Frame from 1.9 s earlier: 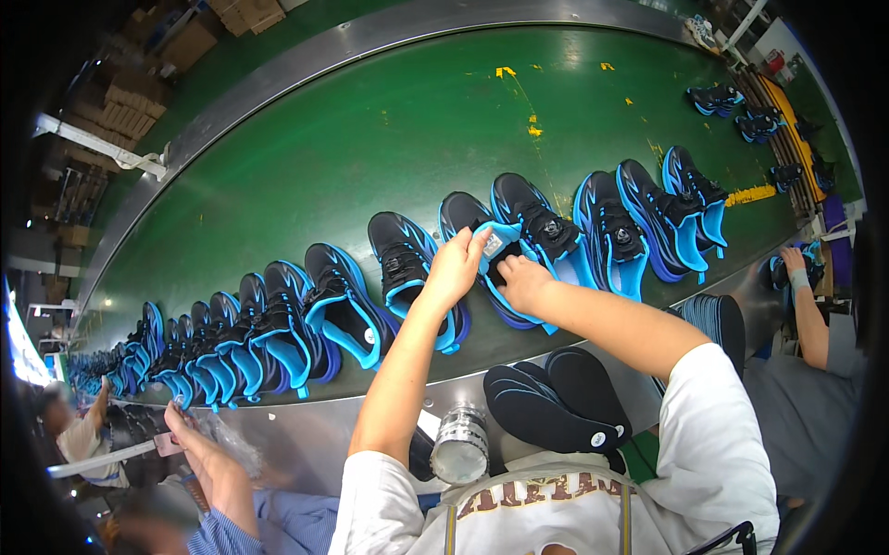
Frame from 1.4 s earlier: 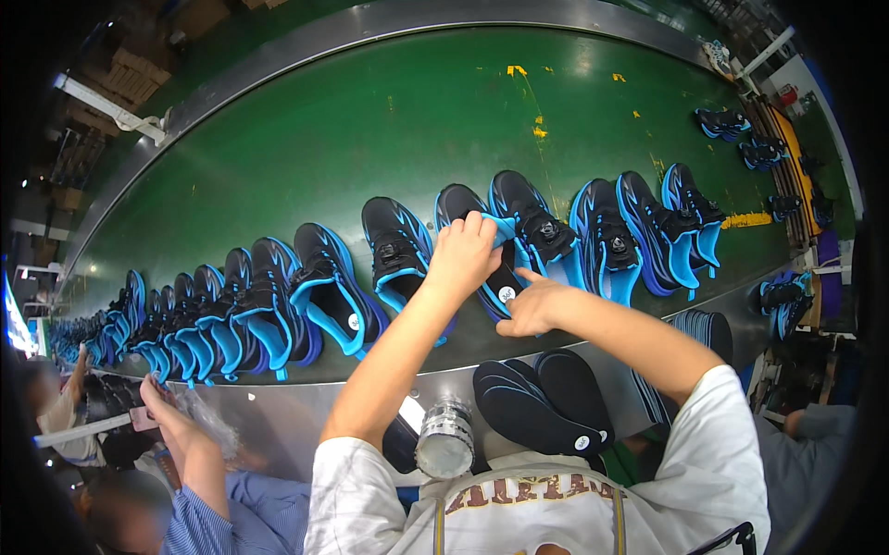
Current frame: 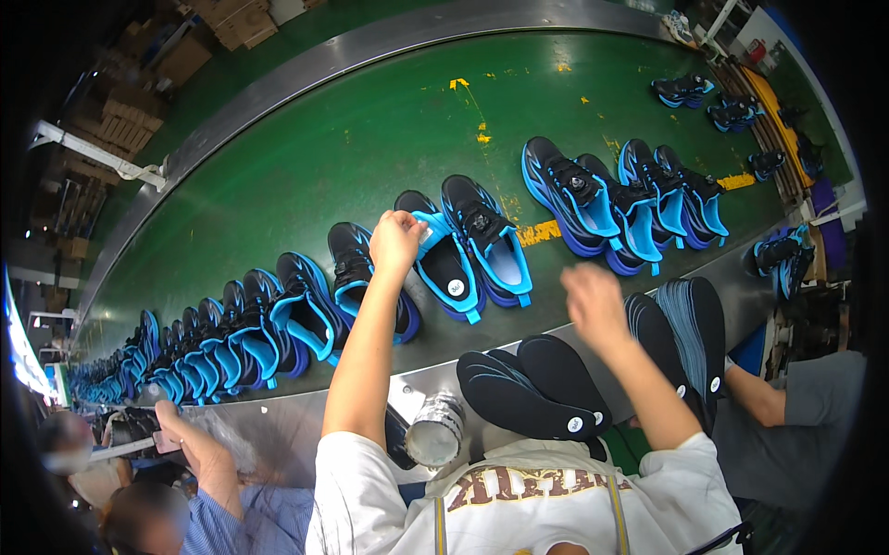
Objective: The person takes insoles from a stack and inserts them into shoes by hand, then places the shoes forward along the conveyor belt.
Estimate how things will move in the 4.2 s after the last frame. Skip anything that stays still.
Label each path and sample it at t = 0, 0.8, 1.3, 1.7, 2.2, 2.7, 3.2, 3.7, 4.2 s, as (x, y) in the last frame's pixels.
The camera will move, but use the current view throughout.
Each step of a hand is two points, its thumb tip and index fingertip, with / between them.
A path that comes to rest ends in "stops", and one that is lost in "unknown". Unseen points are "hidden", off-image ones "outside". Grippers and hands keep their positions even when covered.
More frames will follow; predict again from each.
black and blue sneaker: (486, 239) (493, 239) (527, 242) (531, 245) (527, 244) (531, 253) (524, 243) (521, 248) (524, 251)
black insole with blue underside: (558, 372) (570, 367) (603, 344) (623, 306) (570, 282) (596, 267) (544, 263) (535, 257) (536, 260)
left hand: (423, 225)/(411, 223) (498, 248)/(478, 212) (530, 215)/(505, 201) (538, 207)/(515, 218) (523, 205)/(507, 231) (526, 217)/(508, 232) (526, 220)/(509, 228) (521, 220)/(519, 240) (518, 221)/(499, 221)
right hand: (574, 300)/(568, 276) (577, 403)/(590, 364) (609, 385)/(628, 343) (626, 301)/(623, 299) (554, 278)/(560, 277) (584, 270)/(587, 272) (555, 284)/(559, 266) (543, 273)/(545, 272) (549, 282)/(549, 276)

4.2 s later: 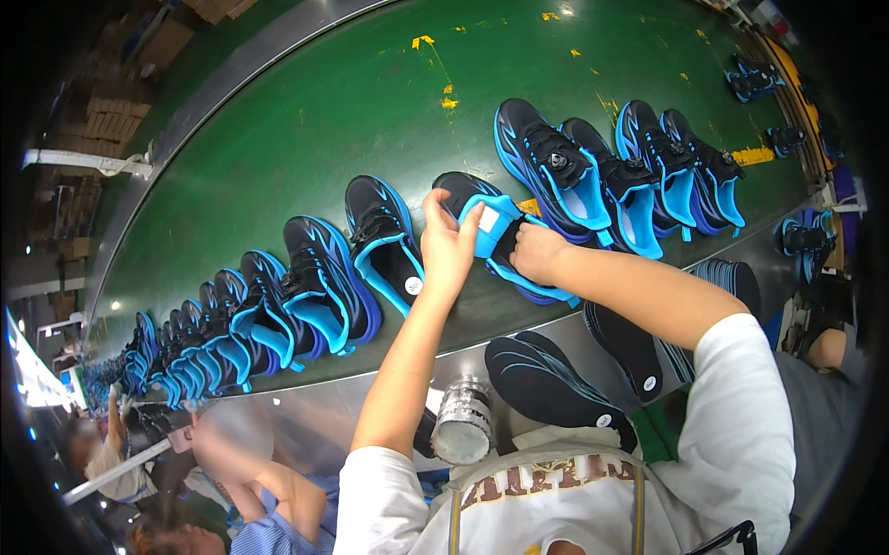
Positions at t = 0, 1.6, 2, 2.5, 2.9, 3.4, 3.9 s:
black and blue sneaker: (493, 236) (466, 224) (462, 222) (454, 217) stops
black and blue sneaker: (551, 169) (551, 169) (551, 169) (551, 169) (544, 162) (548, 206) (548, 207)
black insole with blue underside: (508, 244) (478, 235) stops
black insole with blue underside: hidden (571, 379) (592, 389) (714, 316) (683, 204) (578, 219) (571, 219)
left hand: (479, 207)/(459, 206) (420, 193)/(409, 190) (424, 197)/(409, 198) (496, 212)/(486, 222) (557, 177)/(541, 144) (543, 172)/(522, 185) (540, 169)/(521, 192)
right hand: (525, 269)/(526, 260) (584, 420)/(576, 383) (596, 419)/(596, 381) (706, 339)/(700, 322) (678, 240)/(686, 239) (578, 240)/(577, 233) (582, 252)/(583, 241)

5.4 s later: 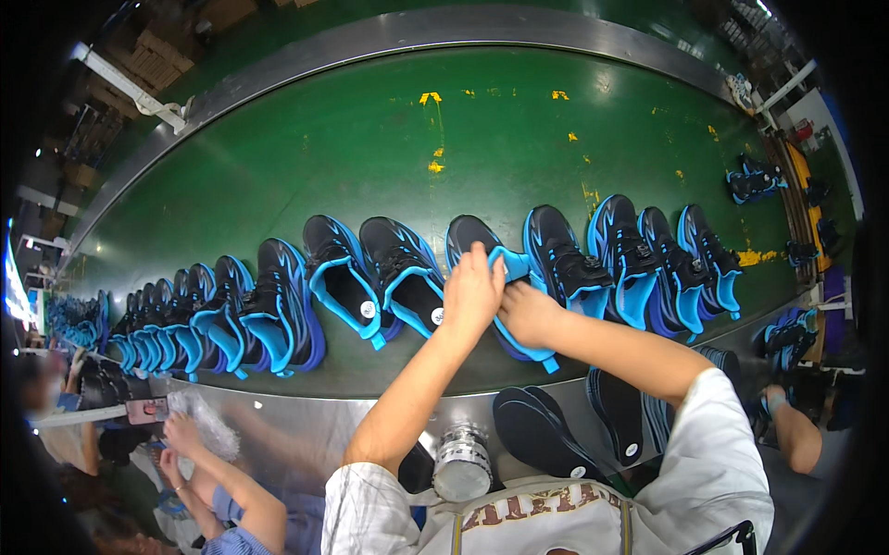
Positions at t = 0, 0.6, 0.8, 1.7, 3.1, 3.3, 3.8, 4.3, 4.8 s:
black and blue sneaker: (567, 264) (567, 264) (567, 264) (567, 264) (587, 291) (581, 289) (594, 294) (600, 290) (598, 287)
black insole with blue underside: (511, 294) (526, 308) stops
black insole with blue underside: (615, 412) (615, 412) (615, 412) (637, 391) (607, 308) (599, 300) (610, 297) (648, 320) (616, 298)
left hand: (495, 265)/(473, 249) (513, 310)/(508, 298) (496, 286)/(488, 279) (437, 288)/(437, 318) (592, 256)/(570, 261) (591, 251)/(572, 266) (600, 276)/(577, 269) (605, 279)/(584, 272) (617, 267)/(595, 257)
right hand: (503, 329)/(507, 318) (542, 388)/(543, 376) (543, 385)/(542, 369) (622, 402)/(629, 379) (613, 335)/(617, 322) (610, 331)/(607, 326) (611, 319)/(606, 314) (650, 328)/(646, 322) (627, 330)/(623, 325)

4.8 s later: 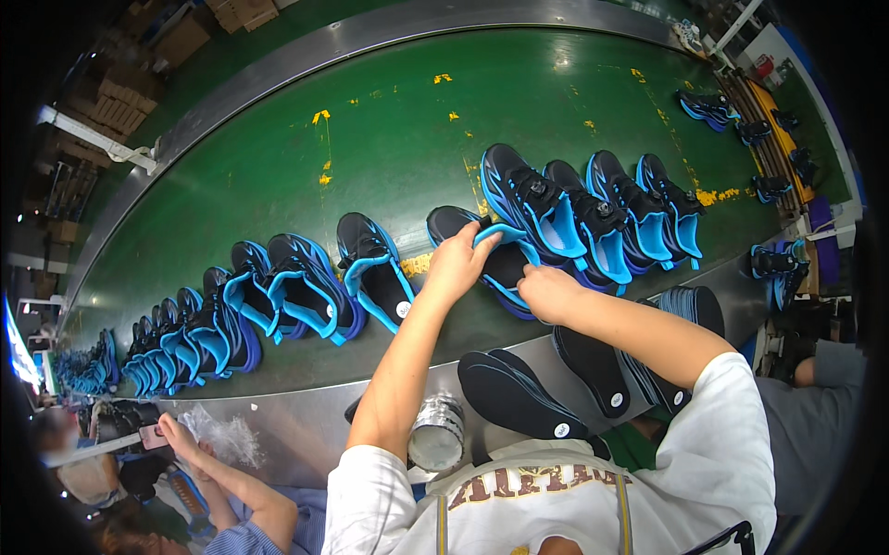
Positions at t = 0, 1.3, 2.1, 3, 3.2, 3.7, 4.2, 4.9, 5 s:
black and blue sneaker: (533, 205) (533, 205) (533, 205) (533, 205) (533, 205) (531, 224) (533, 230) stops
black insole with blue underside: (518, 395) (518, 395) (518, 395) (518, 395) (549, 377) (633, 268) (549, 238) (544, 239) (541, 241)
left hand: (495, 236)/(477, 229) (522, 262)/(509, 235) (498, 245)/(485, 222) (424, 212)/(426, 229) (476, 179)/(467, 208) (547, 206)/(531, 193) (537, 194)/(516, 208) (540, 201)/(518, 222) (539, 202)/(517, 223)
right hand: (533, 299)/(531, 295) (481, 269)/(477, 262) (533, 320)/(529, 284) (523, 359)/(524, 309) (565, 420)/(557, 385) (646, 323)/(652, 310) (555, 264)/(556, 259) (546, 265)/(543, 261) (545, 266)/(542, 261)

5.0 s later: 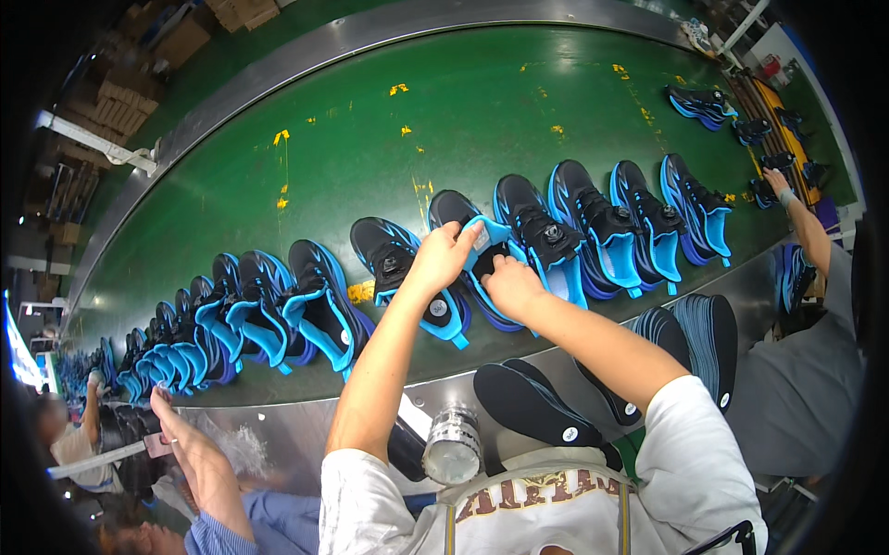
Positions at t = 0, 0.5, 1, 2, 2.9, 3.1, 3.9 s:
black and blue sneaker: (594, 226) (594, 226) (594, 226) (594, 226) (594, 226) (594, 226) (610, 203)
black insole with blue underside: (490, 264) (491, 265) (496, 288) (496, 288) (500, 274) (503, 288) (515, 282)
left hand: (479, 226)/(460, 247) (475, 227)/(456, 218) (478, 262)/(469, 247) (477, 266)/(466, 253) (476, 274)/(474, 267) (471, 274)/(469, 269) (443, 249)/(445, 268)
right hand: (496, 290)/(495, 283) (504, 298)/(504, 290) (519, 339)/(527, 334) (526, 340)/(529, 324) (490, 339)/(482, 286) (519, 359)/(503, 305) (625, 258)/(624, 241)

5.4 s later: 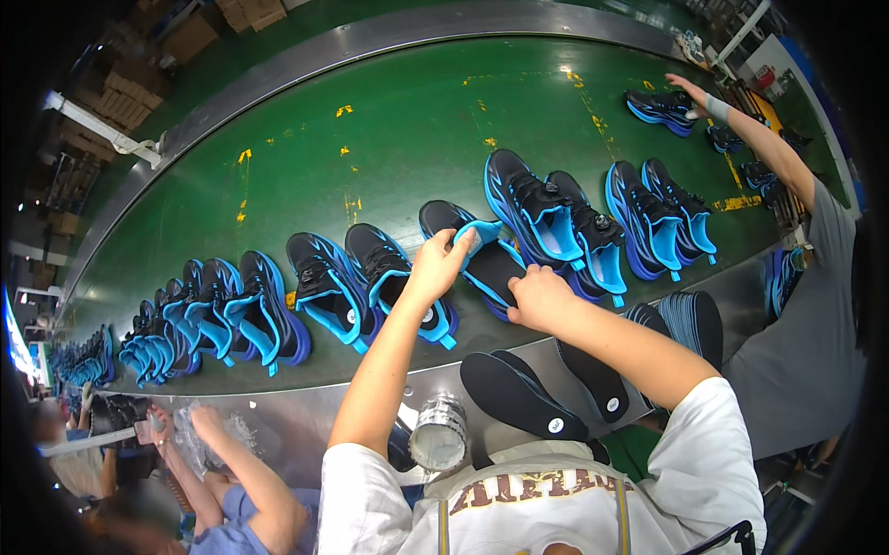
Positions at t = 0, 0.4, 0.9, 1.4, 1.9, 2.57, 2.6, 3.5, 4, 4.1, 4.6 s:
black and blue sneaker: (479, 257) (476, 258) (476, 261) (476, 260) (459, 255) stops
black and blue sneaker: (533, 211) (533, 211) (533, 211) (533, 211) (533, 211) (534, 206) (534, 209) (524, 246) stops
black insole with blue underside: (520, 395) (520, 395) (520, 395) (520, 395) (520, 395) (612, 324) (618, 301) (545, 256) (547, 259) (544, 257) (541, 254)
left hand: (472, 233)/(458, 244) (470, 234)/(457, 253) (469, 239)/(451, 237) (475, 266)/(460, 249) (435, 253)/(430, 249) (555, 220)/(538, 181) (555, 213)/(538, 179) (517, 205)/(512, 236) (535, 214)/(517, 227) stops
right hand: (515, 305)/(523, 291) (500, 290)/(502, 285) (514, 300)/(510, 291) (525, 324)/(527, 311) (501, 331)/(500, 307) (631, 362)/(637, 341) (637, 343)/(642, 324) (552, 281)/(553, 279) (561, 291)/(562, 284) (555, 285)/(554, 283) (541, 277)/(541, 275)

